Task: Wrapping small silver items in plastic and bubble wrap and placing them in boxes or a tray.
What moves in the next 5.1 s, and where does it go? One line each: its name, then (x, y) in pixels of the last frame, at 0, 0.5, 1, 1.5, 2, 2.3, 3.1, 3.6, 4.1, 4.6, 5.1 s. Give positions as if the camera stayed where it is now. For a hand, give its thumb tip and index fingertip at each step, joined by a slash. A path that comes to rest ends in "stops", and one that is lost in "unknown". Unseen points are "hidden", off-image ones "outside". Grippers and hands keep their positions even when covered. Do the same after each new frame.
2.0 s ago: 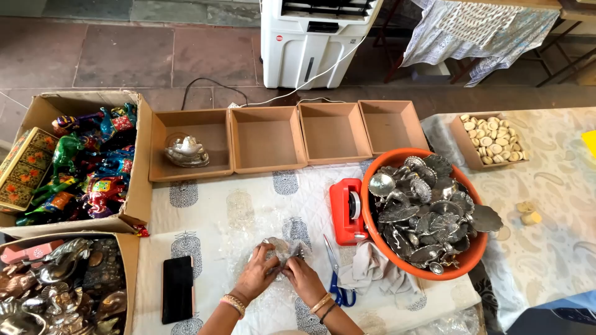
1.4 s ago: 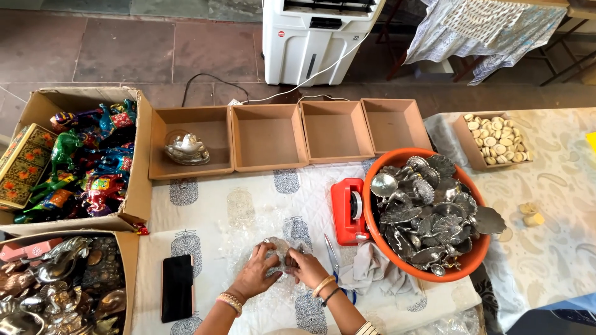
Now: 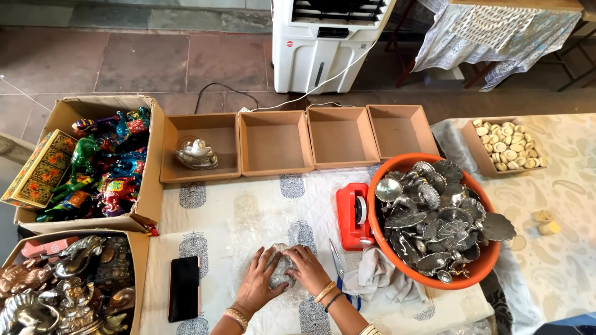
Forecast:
silver dish in bubble wrap: (279, 266) (289, 269) (290, 267) (291, 269) (291, 269) (292, 267) (283, 267) (281, 266) (283, 262) (297, 265) (294, 263)
left hand: (287, 286)/(278, 253) (286, 289)/(282, 253) (285, 287)/(282, 253) (284, 288)/(282, 253) (284, 288)/(281, 252) (286, 287)/(280, 253) (284, 285)/(280, 254) (283, 287)/(276, 256) (285, 279)/(278, 252) (296, 288)/(291, 241) (296, 291)/(287, 242)
right hand: (287, 273)/(284, 253) (320, 251)/(323, 240) (365, 238)/(366, 236) (366, 245)/(368, 246) (361, 251)/(365, 250) (362, 246)/(362, 248) (286, 251)/(289, 251) (283, 254)/(290, 242) (285, 250)/(295, 245) (311, 281)/(322, 261) (326, 258)/(322, 257)

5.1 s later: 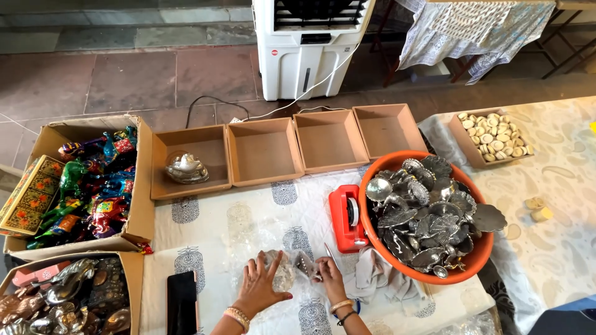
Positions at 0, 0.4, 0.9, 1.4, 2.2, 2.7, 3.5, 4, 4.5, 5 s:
silver dish in bubble wrap: (288, 271) (287, 274) (285, 273) (284, 302) (280, 314) (276, 318) (272, 320) (270, 320) (277, 317) (270, 319)
left hand: (290, 299)/(279, 250) (295, 301)/(276, 255) (287, 276)/(270, 248) (270, 280)/(274, 271) (278, 275)/(271, 270) (272, 296)/(269, 288) (271, 294)/(273, 288) stops
right hand: (320, 263)/(316, 262) (312, 253)/(312, 248) (296, 266)/(298, 251) (285, 277)/(282, 270) (276, 290)/(277, 272) (274, 293)/(275, 281) (291, 282)/(285, 285) (279, 290)/(277, 283) (279, 289)/(277, 285) (274, 289)/(281, 281)

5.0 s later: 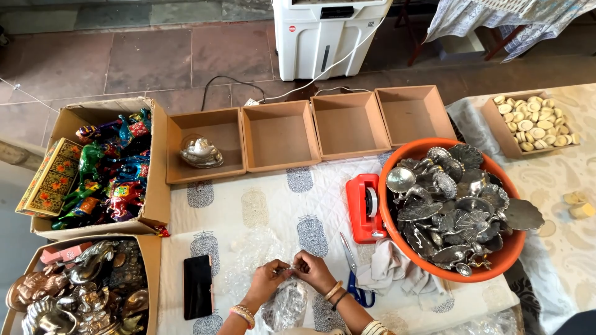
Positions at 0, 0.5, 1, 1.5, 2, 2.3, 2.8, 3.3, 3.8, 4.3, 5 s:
right hand: (290, 273)/(297, 265) (310, 259)/(310, 253) (378, 234)/(380, 230) (376, 233)/(379, 232) (374, 245)/(377, 241) (373, 243)/(374, 243) (372, 242)/(374, 242) (372, 244)/(372, 241) (304, 269)/(306, 269) (293, 272)/(299, 269) (296, 274)/(298, 270)

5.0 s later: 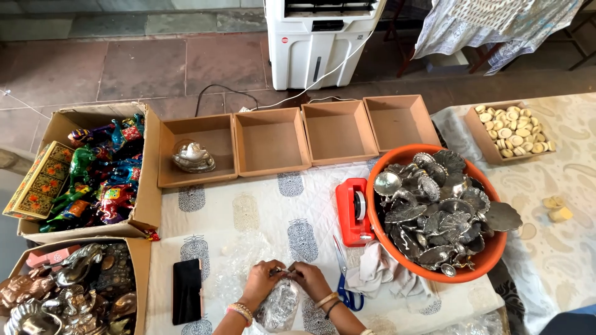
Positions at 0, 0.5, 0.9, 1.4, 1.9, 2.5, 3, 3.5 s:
silver dish in bubble wrap: (280, 301) (271, 308) (282, 296) (277, 260) (279, 243) (280, 198) (279, 183) (296, 186)
left hand: (282, 274)/(282, 266) (270, 281)/(273, 271) (281, 270)/(279, 267) (269, 255)/(276, 252) (269, 246)/(273, 241) (266, 207)/(269, 208) (265, 195)/(266, 196) (284, 204)/(281, 203)
right hand: (288, 274)/(291, 271) (284, 281)/(284, 277) (286, 270)/(286, 268) (293, 262)/(286, 255) (290, 261)/(294, 240) (286, 212)/(289, 195) (297, 191)/(300, 175) (303, 195)/(310, 174)

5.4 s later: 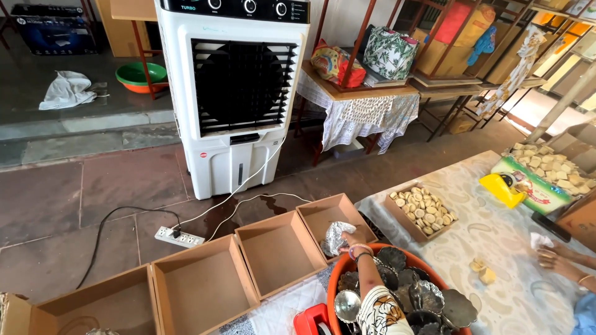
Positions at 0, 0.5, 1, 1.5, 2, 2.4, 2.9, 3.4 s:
silver dish in bubble wrap: (337, 237) (332, 239) (324, 239) stops
right hand: (339, 233)/(348, 226) (333, 227)/(347, 232) (349, 251)/(353, 240) outside outside outside outside outside

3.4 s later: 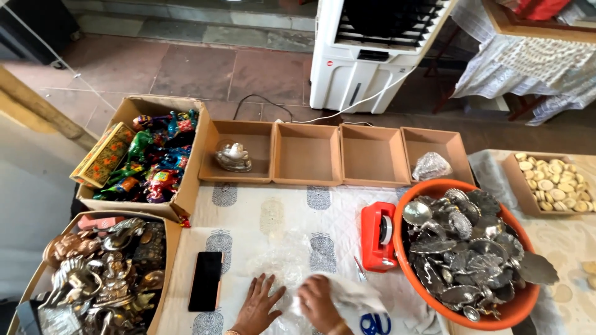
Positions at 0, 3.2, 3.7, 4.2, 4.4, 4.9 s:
white wiping cloth: (349, 294) hidden hidden (306, 279) (299, 272) (262, 265)
metal deity figurine: (116, 282) (116, 282) (126, 274) (123, 265) (157, 268) (277, 277)
left hand: (280, 313)/(283, 288) (97, 286)/(78, 280) (138, 290)/(112, 273) (135, 278)/(107, 265) (157, 276)/(147, 259) (278, 269)/(287, 258)

